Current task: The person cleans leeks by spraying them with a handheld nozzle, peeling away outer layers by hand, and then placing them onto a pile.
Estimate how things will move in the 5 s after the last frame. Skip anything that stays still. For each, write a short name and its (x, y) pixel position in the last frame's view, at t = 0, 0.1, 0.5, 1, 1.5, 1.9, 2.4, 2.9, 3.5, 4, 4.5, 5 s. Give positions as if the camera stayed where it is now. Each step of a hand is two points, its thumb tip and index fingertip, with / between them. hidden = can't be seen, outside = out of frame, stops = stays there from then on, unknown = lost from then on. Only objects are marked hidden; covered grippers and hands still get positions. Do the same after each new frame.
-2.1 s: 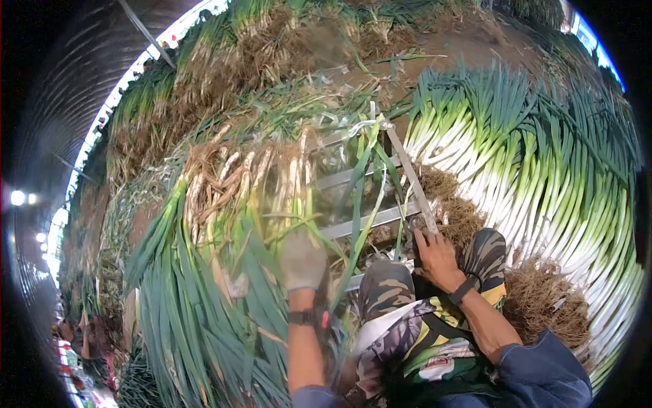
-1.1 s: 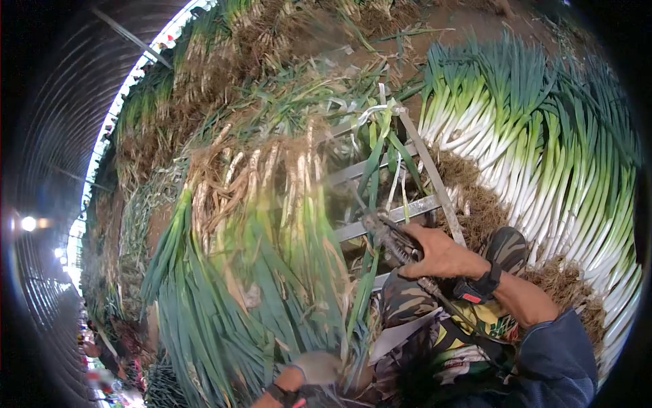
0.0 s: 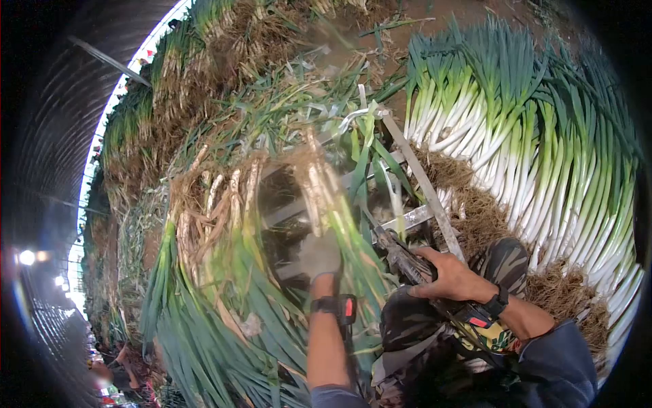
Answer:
metal spray nozzle with hose: (405, 260) (411, 258) (413, 259) (412, 260) (412, 263) (415, 268) (418, 264) (422, 268) (406, 279) (393, 254) (376, 220) (356, 196)
leek with curved root end: (344, 219) (354, 212) (356, 216) (356, 216) (356, 216) (356, 216) (356, 216) (358, 229) (354, 234) (347, 231) (344, 230) (340, 227)
thin leek: hidden hidden hidden hidden hidden (334, 197) (331, 210) (312, 223) stops
left hand: (331, 229)/(316, 241) (346, 230)/(326, 238) (343, 265)/(331, 261) (334, 251)/(308, 241) (352, 263)/(343, 258) (320, 253)/(295, 245) (350, 249)/(339, 240) (366, 262)/(356, 246) (361, 261)/(349, 250) (366, 259)/(355, 249) (370, 251)/(355, 250) (368, 251)/(354, 250)
right hand: (412, 295)/(413, 251) (416, 293)/(418, 249) (419, 289)/(422, 250) (416, 293)/(424, 251) (417, 297)/(422, 253) (419, 302)/(422, 260) (423, 301)/(428, 254) (428, 299)/(432, 257) (422, 304)/(427, 271) (408, 279)/(420, 255) (383, 239)/(397, 212) (366, 218)/(384, 201)

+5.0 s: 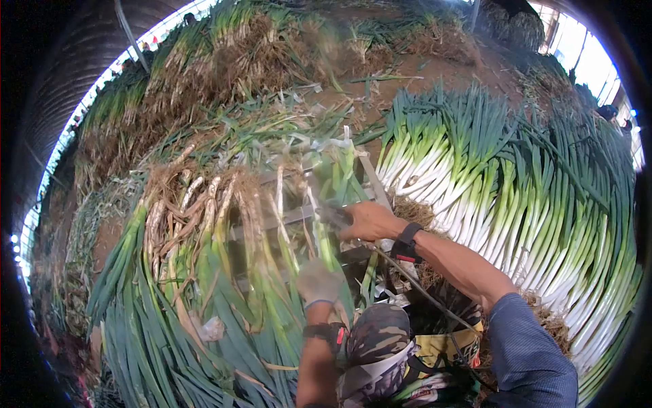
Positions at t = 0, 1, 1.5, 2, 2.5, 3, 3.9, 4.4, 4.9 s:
metal spray nozzle with hose: (334, 216) (371, 273) (349, 295) (317, 264) (304, 245) (345, 278) (340, 283) (318, 257) (321, 267)
thin leek: (282, 233) (282, 233) (286, 248) (286, 243) (288, 248) (325, 240) (313, 238) stops
slender leek: hidden hidden hidden hidden hidden (269, 237) (293, 246) (291, 245) (290, 251)
left hand: (334, 271)/(321, 270) (318, 285)/(311, 275) (306, 292)/(299, 288) (310, 284)/(300, 288) (307, 279)/(295, 284) (340, 299)/(330, 297) (318, 291)/(302, 283) (314, 290)/(299, 278) (314, 293)/(297, 276)
right hand: (342, 236)/(357, 226) (392, 292)/(393, 261) (372, 308)/(376, 286) (333, 277)/(340, 256) (322, 265)/(330, 247) (373, 298)/(367, 270) (360, 298)/(359, 274) (334, 273)/(342, 256) (340, 283)/(343, 262)

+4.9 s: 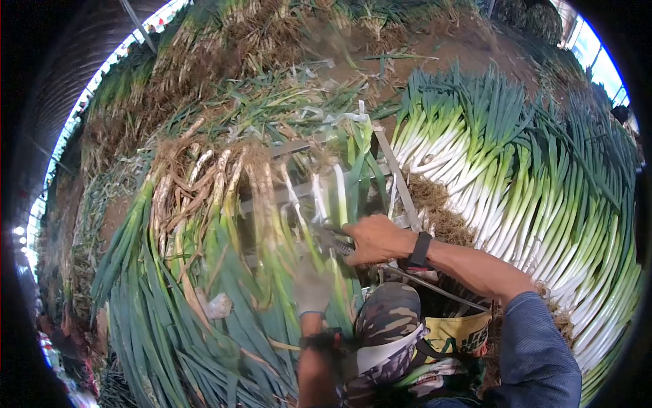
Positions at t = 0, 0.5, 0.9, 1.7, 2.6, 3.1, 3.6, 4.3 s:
metal spray nozzle with hose: (334, 243) (310, 212) (329, 239) (306, 266) (301, 233) (342, 255) (335, 280) (299, 228)
slender leek: (304, 224) (300, 215) (308, 215) (319, 218) stops
thick straight leek: (275, 222) (275, 222) (275, 222) (273, 228) (272, 225) (288, 215) (296, 204) (296, 204)
long leek: hidden hidden hidden hidden hidden (263, 227) (280, 226) (276, 222)
left hand: (325, 270)/(308, 252) (325, 273)/(311, 256) (334, 289)/(327, 270) (292, 277)/(281, 279) (290, 262)/(276, 269) (301, 255)/(286, 253) (296, 272)/(283, 261) (295, 254)/(283, 257)
right hand: (353, 260)/(357, 238) (326, 231)/(333, 213) (352, 260)/(353, 234) (328, 282)/(331, 256) (318, 253)/(324, 229) (367, 279)/(367, 250) (360, 295)/(358, 269) (315, 243)/(323, 227)

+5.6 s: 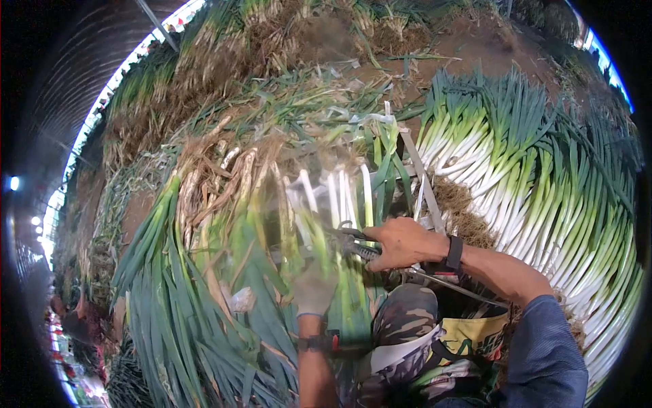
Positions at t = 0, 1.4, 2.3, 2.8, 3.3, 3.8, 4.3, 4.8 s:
metal spray nozzle with hose: (354, 245) (346, 289) (316, 233) (313, 231) (331, 246) (332, 286) (322, 270) (324, 294)
pair of leeks: hidden (278, 220) (278, 220) (278, 220) (278, 220) (278, 220) (282, 235) (281, 240)
left hand: (333, 271)/(321, 258) (296, 267)/(297, 266) (306, 274)/(294, 267) (303, 270)/(296, 271) (306, 275)/(298, 271) (297, 289)/(287, 281) (293, 286)/(287, 282) (298, 289)/(289, 286)
right hand: (375, 266)/(375, 240) (370, 299)/(372, 275) (330, 249)/(339, 232) (331, 246)/(334, 228) (349, 264)/(352, 240) (355, 301)/(362, 280) (343, 288)/(349, 266) (347, 305)/(353, 285)

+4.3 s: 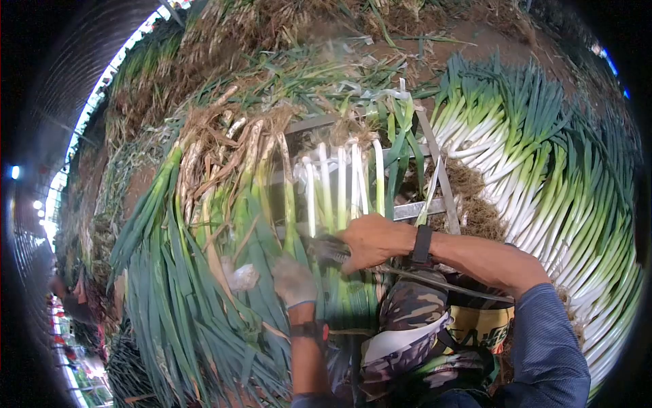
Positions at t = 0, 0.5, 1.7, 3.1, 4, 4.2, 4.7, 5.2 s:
metal spray nozzle with hose: (330, 249) (332, 274) (328, 230) (360, 213) (408, 221) hidden hidden hidden
pair of leeks: (290, 209) (288, 215) (289, 216) (305, 233) (349, 174) stops
left hand: (297, 264)/(291, 260) (303, 268)/(294, 264) (309, 273)/(301, 259) (319, 299)/(306, 280) (355, 224)/(351, 217) (356, 211)/(352, 210) (365, 211)/(359, 211) (364, 205)/(365, 203)
right hand: (351, 269)/(359, 245) (356, 287)/(362, 266) (347, 247)/(358, 231) (381, 236)/(389, 216) (425, 243)/(434, 231) (397, 224)/(399, 217) (352, 204)/(356, 190) (334, 192)/(352, 194)

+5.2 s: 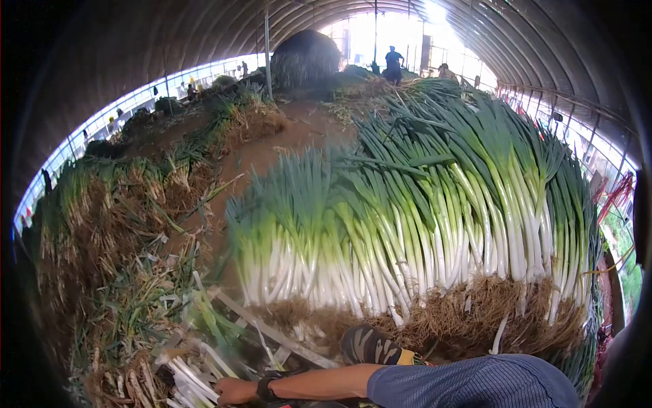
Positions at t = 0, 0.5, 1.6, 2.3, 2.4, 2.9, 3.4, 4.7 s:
pair of leeks: (185, 388) (185, 388) (224, 400) outside outside outside hidden outside
left hand: (228, 401)/(229, 399) (224, 398)/(222, 395) outside outside outside outside unknown
right hand: (213, 400)/(225, 392) (218, 401)/(222, 400) (204, 385)/(192, 369) (182, 392)/(169, 370) outside outside outside (183, 332)/(180, 320)

